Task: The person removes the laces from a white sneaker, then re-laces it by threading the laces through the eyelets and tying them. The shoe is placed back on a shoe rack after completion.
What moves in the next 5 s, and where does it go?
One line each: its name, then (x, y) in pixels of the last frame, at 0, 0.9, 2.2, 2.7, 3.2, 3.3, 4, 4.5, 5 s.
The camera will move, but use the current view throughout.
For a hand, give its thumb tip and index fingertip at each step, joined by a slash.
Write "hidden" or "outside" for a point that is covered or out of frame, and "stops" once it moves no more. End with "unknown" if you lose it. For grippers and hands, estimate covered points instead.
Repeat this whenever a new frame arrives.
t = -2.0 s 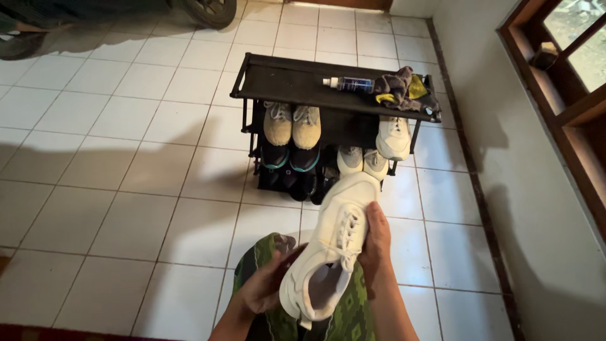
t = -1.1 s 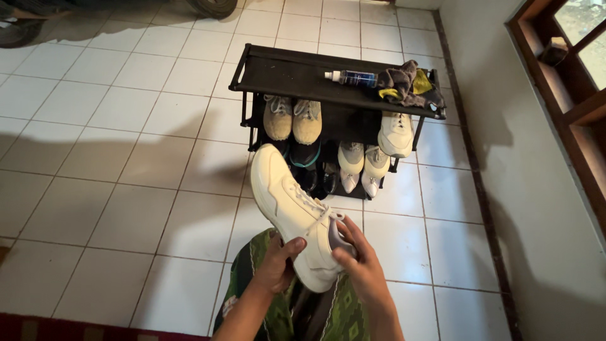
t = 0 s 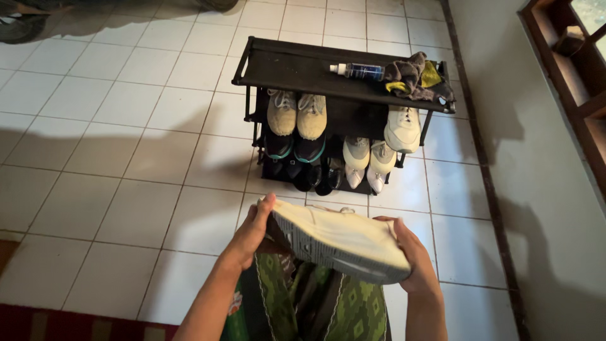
white sneaker: (337, 243) (332, 231) (318, 271) (328, 243) (332, 240) (332, 239) (341, 251) (356, 266) (363, 282)
white shoelace: (336, 210) hidden (326, 258) (342, 229) (348, 225) (348, 225) (359, 232) (371, 251) (373, 267)
left hand: (271, 198)/(268, 200) (258, 189)/(275, 202) (314, 241)/(315, 229) (329, 229)/(306, 187) (339, 226)/(312, 183) (340, 229)/(313, 183) (357, 242)/(331, 186) (366, 256)/(349, 205) (365, 266)/(372, 257)
right hand: (401, 225)/(378, 225) (391, 224)/(375, 225) (349, 203)/(346, 181) (383, 207)/(387, 204) (360, 220)/(363, 211) (361, 219)/(363, 209) (373, 228)/(376, 223) (382, 247)/(387, 244) (380, 266)/(383, 261)

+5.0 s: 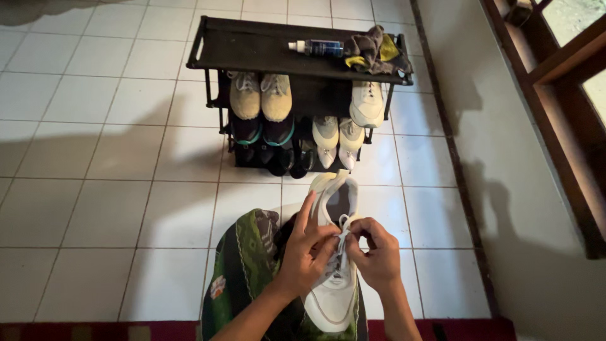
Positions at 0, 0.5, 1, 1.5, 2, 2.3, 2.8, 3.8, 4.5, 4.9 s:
white sneaker: (332, 254) (332, 265) stops
white shoelace: (342, 239) (340, 247) (342, 248) (337, 250) stops
left hand: (333, 238)/(339, 229) (333, 247)/(333, 242) (338, 252)/(333, 247) (325, 236)/(331, 236) (297, 216)/(309, 233) (257, 196)/(270, 204) (326, 231)/(335, 227) (336, 240)/(339, 234) (333, 238)/(331, 235) (334, 239)/(333, 236)
right hand: (349, 238)/(352, 232) (346, 249)/(348, 245) (349, 244)/(351, 240) (369, 238)/(368, 232) (393, 231)/(379, 231) (397, 238)/(384, 237) (408, 237)/(397, 234) (348, 245)/(347, 242) (347, 239)/(345, 234) (359, 227)/(358, 221)

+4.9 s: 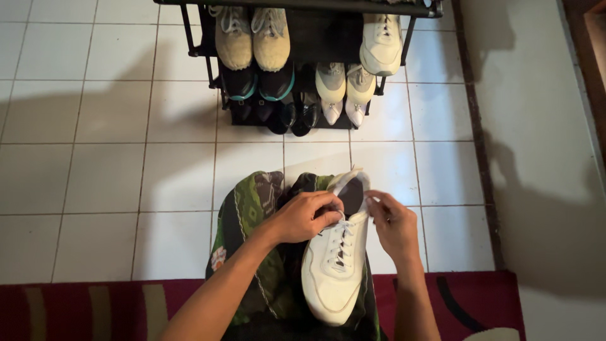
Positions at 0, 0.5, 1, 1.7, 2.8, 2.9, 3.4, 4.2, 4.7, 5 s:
left hand: (339, 218)/(338, 214) (334, 219)/(344, 209) (336, 228)/(346, 214) (328, 216)/(345, 211) (345, 231)/(348, 216) (346, 228)/(349, 216) (293, 181)/(297, 195) (347, 232)/(351, 212) (338, 221)/(343, 213) (340, 220)/(344, 208)
right hand: (369, 202)/(368, 194) (354, 229)/(358, 224) (351, 227)/(355, 219) (360, 224)/(361, 222) (372, 224)/(363, 205) (369, 220)/(361, 206) (371, 220)/(356, 214) (357, 224)/(358, 212) (362, 231)/(365, 227) (367, 234)/(371, 227)

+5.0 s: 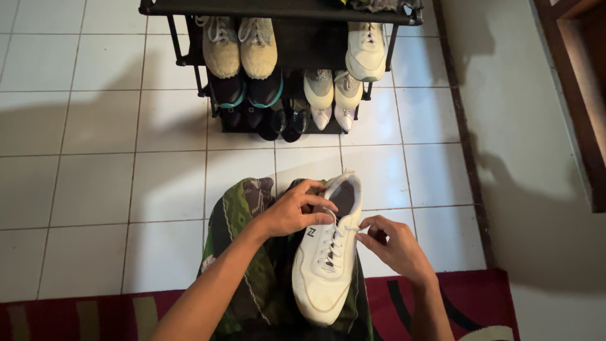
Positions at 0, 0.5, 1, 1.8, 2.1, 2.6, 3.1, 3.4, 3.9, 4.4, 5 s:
white sneaker: (328, 251) (330, 250) (323, 249) (328, 249) (327, 249) (328, 248) (325, 248) (324, 242) (316, 233) (308, 231) (309, 234)
white shoelace: (336, 236) (338, 235) (325, 235) (328, 241) (329, 245) (331, 243) (331, 242) (332, 237) (324, 227) (316, 224) (315, 227)
left hand: (331, 224)/(334, 212) (318, 224)/(332, 200) (294, 222)/(301, 215) (263, 188)/(260, 174) (318, 236)/(304, 201) (342, 271)/(305, 203) (340, 269)/(298, 196) (337, 261)/(291, 190) (329, 247)/(275, 190) (318, 249)/(265, 179) (318, 254)/(267, 179)
right hand: (358, 236)/(362, 230) (371, 235)/(370, 234) (402, 222)/(398, 221) (330, 239)/(356, 199) (335, 242)/(354, 224) (337, 236)/(340, 233) (340, 241)/(342, 242) (336, 236)/(340, 231) (330, 226)/(330, 226) (316, 226)/(321, 223) (322, 225)/(323, 222)

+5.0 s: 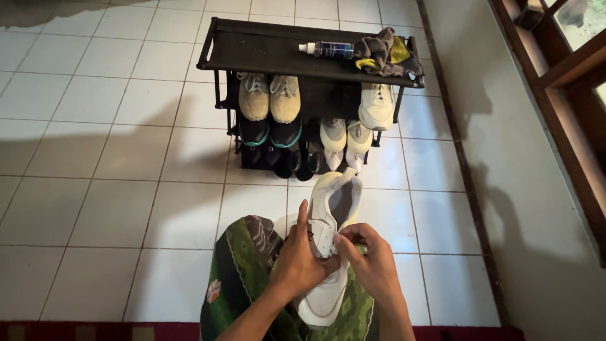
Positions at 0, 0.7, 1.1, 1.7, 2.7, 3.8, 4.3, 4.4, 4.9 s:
white sneaker: (329, 248) (327, 246) (321, 245) (324, 243) (318, 241) (316, 234) (317, 233) (323, 238) (329, 238)
white shoelace: (335, 241) (335, 238) (330, 234) (333, 235) (328, 232) (328, 237) (318, 230) (323, 234) (332, 230)
left hand: (338, 261)/(299, 199) (336, 255)/(294, 193) (327, 252)/(288, 196) (335, 254)/(291, 194) (325, 246)/(284, 192) (320, 238)/(295, 186) (324, 238)/(295, 186) (328, 242)/(303, 190) (336, 243)/(307, 188)
right hand: (341, 239)/(342, 237) (340, 239)/(340, 239) (355, 236)/(346, 244) (344, 231)/(339, 230) (355, 234)/(347, 236) (375, 230)/(368, 234) (357, 237)/(347, 238) (348, 239)/(337, 229) (337, 253)/(341, 223)

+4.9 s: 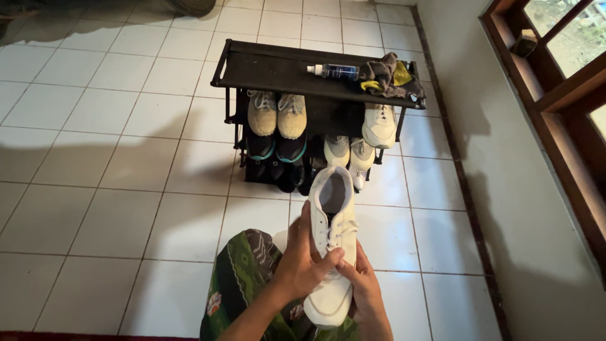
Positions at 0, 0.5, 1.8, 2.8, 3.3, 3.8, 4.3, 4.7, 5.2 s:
left hand: (339, 250)/(311, 196) (328, 234)/(332, 214) (331, 231)/(328, 229) (314, 220)/(314, 228) (321, 223)/(317, 225) (323, 229)/(316, 224) (315, 225)/(317, 223) (327, 227)/(320, 228) (330, 226)/(321, 221)
right hand: (338, 260)/(343, 233) (343, 255)/(340, 235) (339, 254)/(333, 240) (344, 251)/(335, 237) (341, 251)/(334, 238) (343, 253)/(338, 237) (353, 251)/(345, 237) stops

